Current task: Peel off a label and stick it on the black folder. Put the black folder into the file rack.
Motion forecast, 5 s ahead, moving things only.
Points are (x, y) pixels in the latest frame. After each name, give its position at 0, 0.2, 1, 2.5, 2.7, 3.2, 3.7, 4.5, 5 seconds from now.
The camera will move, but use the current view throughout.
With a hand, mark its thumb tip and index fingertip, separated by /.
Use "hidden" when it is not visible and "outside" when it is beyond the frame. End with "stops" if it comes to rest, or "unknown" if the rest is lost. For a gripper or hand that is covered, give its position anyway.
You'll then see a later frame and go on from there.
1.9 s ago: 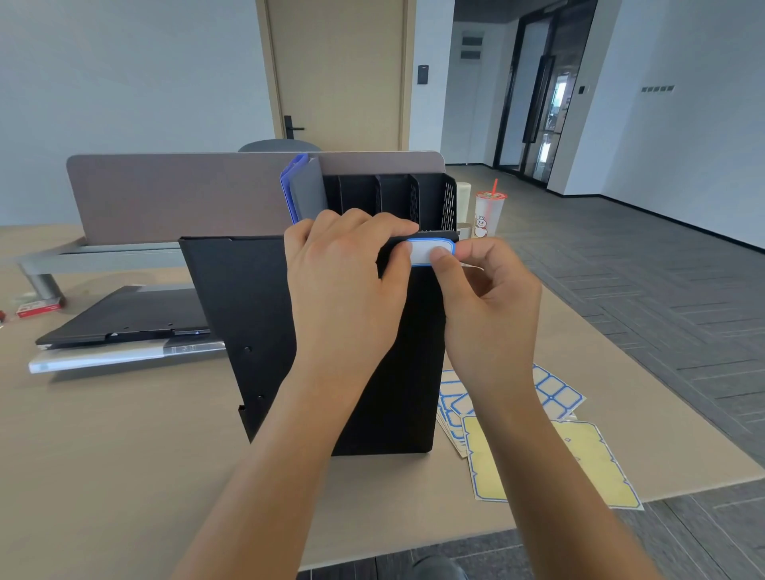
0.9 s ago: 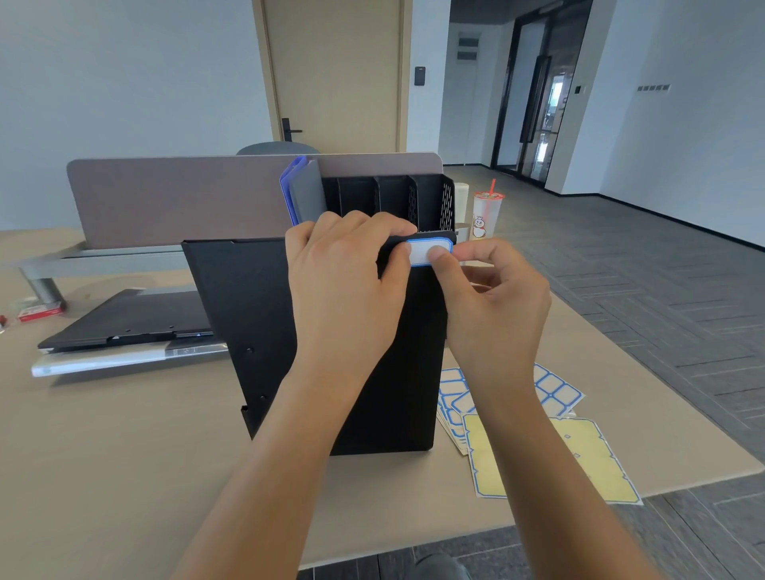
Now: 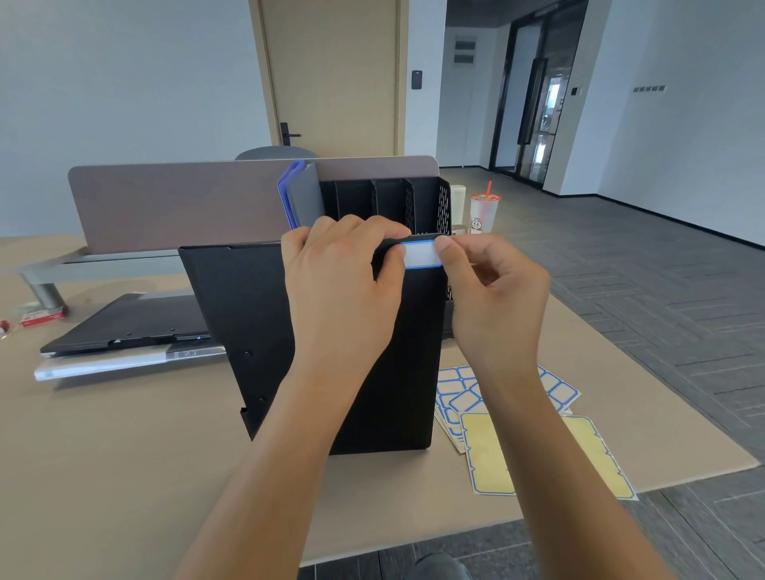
black folder: (326, 347) (328, 345) (328, 346) (332, 354) (339, 354) (312, 363) (367, 307) (368, 198) (325, 207)
blue-bordered white label: (422, 254) (424, 252) (421, 252) (422, 257) (422, 260) (401, 268) (457, 212) (407, 111) (333, 132)
left hand: (396, 237)/(403, 226) (396, 237)/(402, 224) (400, 253)/(403, 224) (380, 255)/(394, 217) (357, 283)/(334, 212) (247, 356)/(165, 299) (318, 296)/(247, 239) (323, 300)/(307, 263) (320, 327)/(309, 280)
right hand: (449, 241)/(442, 245) (453, 246)/(442, 246) (446, 259)/(442, 252) (412, 317)/(410, 297) (414, 323)/(412, 304) (389, 343)/(397, 327) (430, 331)/(433, 314) (394, 225)/(402, 210) (344, 226)/(351, 213)

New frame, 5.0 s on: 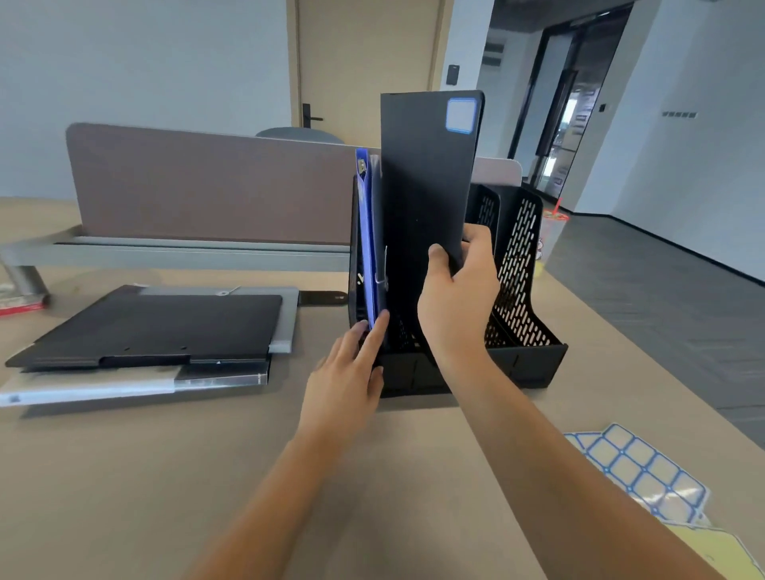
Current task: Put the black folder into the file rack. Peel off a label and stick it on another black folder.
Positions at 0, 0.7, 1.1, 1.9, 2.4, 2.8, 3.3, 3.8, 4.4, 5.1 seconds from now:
black folder: (421, 218) (391, 213) (395, 217) (388, 244) (388, 246) (399, 261) stops
black folder: (161, 326) (161, 326) (161, 326) (161, 326) (161, 326) (161, 326) (161, 326) (155, 335) (190, 484) outside
blue-bordered white label: (460, 115) (394, 113) (401, 127) hidden hidden (404, 192) (404, 192) (404, 192) (404, 192) hidden
left hand: (379, 367)/(378, 309) (377, 368)/(374, 311) (379, 372)/(376, 312) (377, 372)/(365, 306) (378, 374)/(361, 310) (309, 408)/(285, 352) (154, 407)/(129, 359) (161, 399)/(146, 354) (155, 539)/(157, 500) outside
right hand: (440, 246)/(451, 229) (394, 241)/(402, 224) (397, 248)/(403, 233) (392, 314)/(396, 256) (388, 331)/(397, 267) (362, 368)/(364, 319) (219, 388)/(228, 344) (208, 383)/(213, 346) outside/(241, 564) outside

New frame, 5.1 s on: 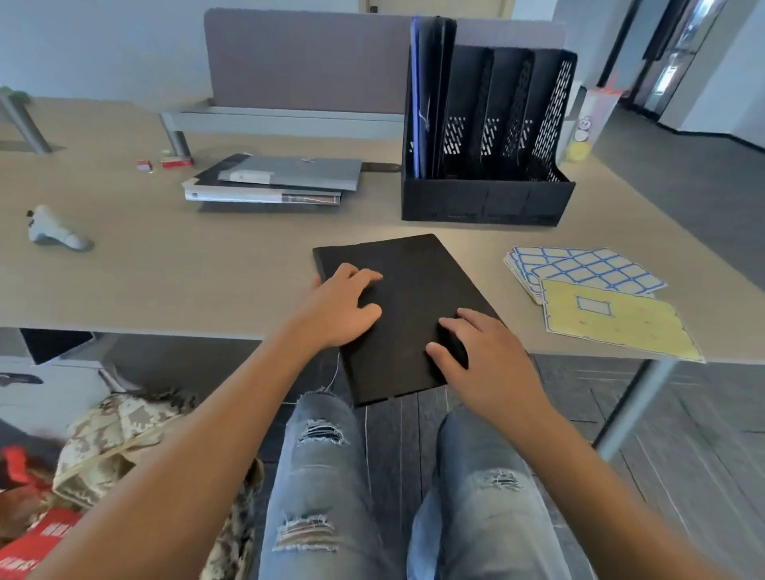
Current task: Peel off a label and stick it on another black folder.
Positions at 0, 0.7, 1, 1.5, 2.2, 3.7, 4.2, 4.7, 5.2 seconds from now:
black folder: (404, 311) (448, 305) (441, 302) stops
blue-bordered white label: (594, 306) (594, 306) (594, 306) (594, 306) (594, 306) (575, 288) (577, 291) (577, 290) (584, 292)
yellow label backing sheet: (616, 319) (616, 319) (616, 319) (620, 336) (622, 332) (555, 280) (556, 284) (554, 290) (559, 285)
left hand: (376, 304)/(378, 279) (473, 279)/(464, 257) (570, 287)/(558, 263) (599, 306)/(579, 290) (597, 293)/(605, 284) (561, 288)/(590, 282) (567, 286)/(588, 278) (569, 278)/(576, 273) (584, 278)/(590, 280)
right hand: (431, 342)/(443, 319) (532, 332)/(538, 313) (607, 325)/(617, 312) (613, 338)/(628, 326) (616, 334)/(629, 314) (588, 288)/(591, 284) (590, 289)/(593, 285) (596, 289)/(593, 287) (601, 292)/(601, 292)

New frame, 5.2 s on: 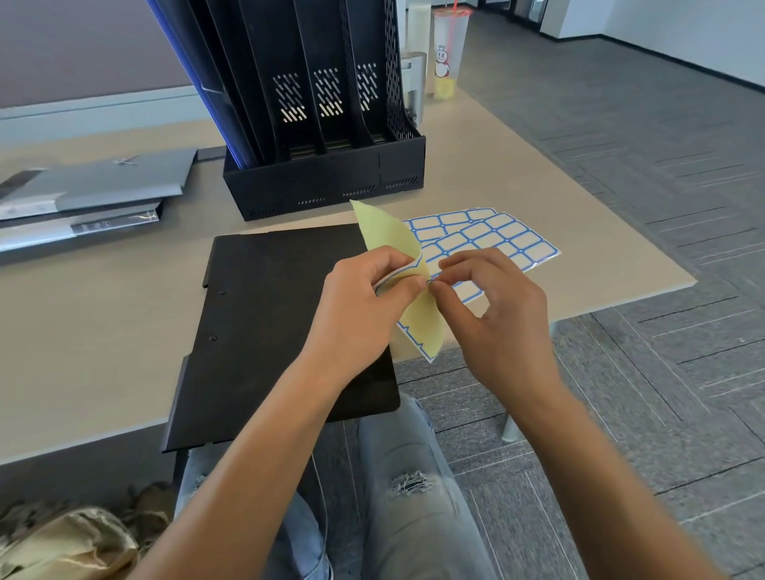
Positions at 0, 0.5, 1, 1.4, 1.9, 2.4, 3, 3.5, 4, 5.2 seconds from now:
black folder: (283, 330) (283, 330) (283, 330) (283, 330) (283, 330) (283, 330) (283, 330) (297, 324) (285, 311) (210, 160)
blue-bordered white label: (432, 281) (468, 280) (576, 267) (535, 267) (479, 272) (389, 276) (328, 281) (304, 292) (305, 283) (254, 52)
yellow label backing sheet: (406, 277) (432, 288) (535, 272) (494, 275) stops
left hand: (416, 276)/(423, 276) (417, 271)/(421, 275) (497, 240)/(502, 228) (458, 244)/(462, 223) (471, 280)/(486, 269) (385, 278)/(391, 268) (308, 285)/(305, 280) (240, 288)/(200, 276) (210, 286)/(198, 275) (105, 136)/(3, 87)
right hand: (441, 284)/(441, 284) (481, 280)/(479, 279) (596, 263)/(595, 276) (552, 270)/(549, 272) (489, 272)/(484, 275) (417, 282)/(393, 275) (346, 276)/(346, 280) (317, 285)/(319, 285) (321, 281)/(320, 284) (284, 57)/(280, 66)

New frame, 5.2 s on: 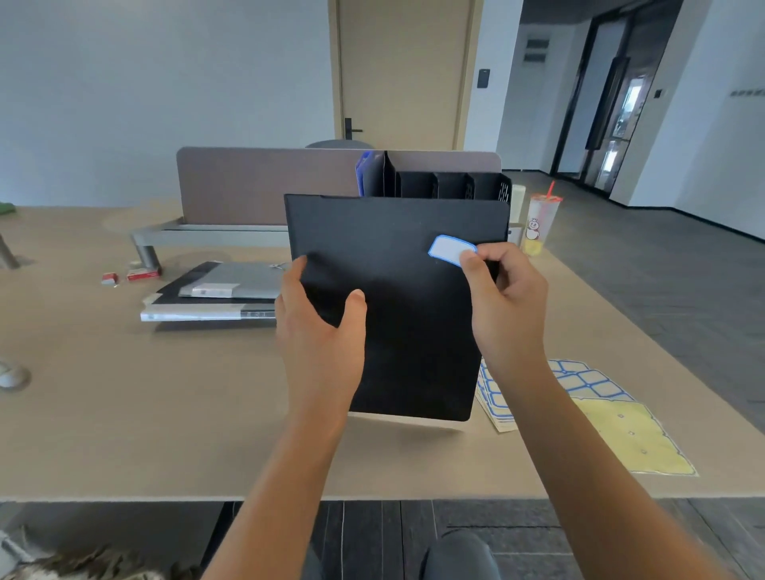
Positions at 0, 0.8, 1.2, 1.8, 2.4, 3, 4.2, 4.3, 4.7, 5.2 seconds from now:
black folder: (400, 305) (394, 321) (396, 323) (389, 323) stops
blue-bordered white label: (452, 250) (472, 264) (487, 236) stops
left hand: (356, 287)/(312, 254) (414, 234)/(422, 207) (430, 226)/(440, 204) (430, 228)/(459, 204) (464, 222)/(465, 205) (467, 227)/(462, 208) stops
right hand: (470, 255)/(466, 260) (487, 260)/(487, 273) (502, 233)/(500, 247) (499, 234)/(498, 250) (498, 233)/(495, 246) (496, 233)/(494, 244) (498, 233)/(502, 245) (498, 234)/(507, 247) (509, 241)/(530, 236) (514, 233)/(529, 224)

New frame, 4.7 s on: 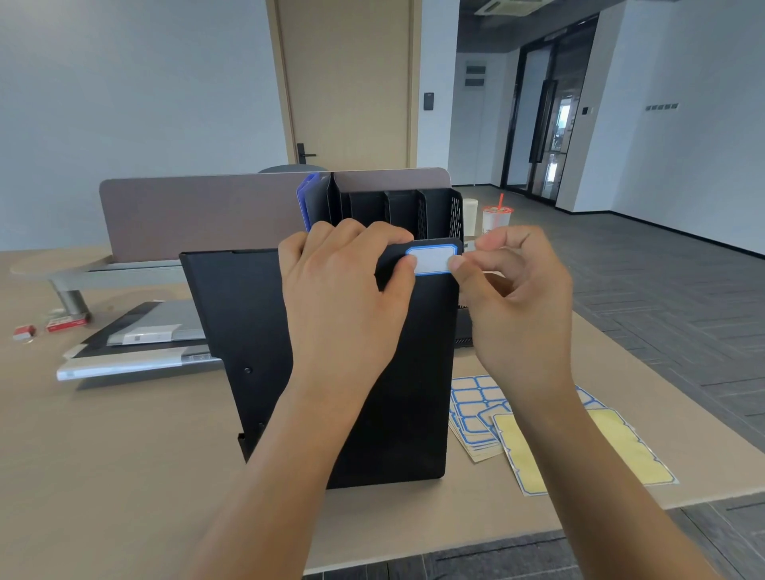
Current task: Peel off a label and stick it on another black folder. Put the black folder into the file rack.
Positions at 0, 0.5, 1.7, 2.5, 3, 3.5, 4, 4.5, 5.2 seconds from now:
black folder: (329, 197) (329, 197) (329, 197) (329, 197) (329, 197) (329, 197) (329, 197) (339, 231) (324, 228)
black folder: (332, 364) (332, 365) (334, 367) (334, 368) (339, 370) (335, 370) (376, 336) (437, 228) (360, 214)
blue-bordered white label: (432, 259) (433, 261) (433, 261) (434, 263) (438, 264) (419, 265) (459, 234) (493, 122) (376, 134)
left hand: (406, 250)/(403, 231) (407, 250)/(405, 232) (404, 262)/(405, 231) (417, 252)/(408, 238) (410, 254)/(406, 237) (273, 366)/(207, 327) (326, 351)/(288, 312) (369, 294)/(332, 258) (330, 281)/(325, 264)
right hand: (459, 259)/(480, 252) (463, 251)/(477, 239) (450, 258)/(474, 237) (446, 266)/(470, 240) (438, 315)/(431, 303) (402, 366)/(404, 345) (443, 382)/(440, 359) (478, 278)/(469, 271) (387, 255)/(394, 238)

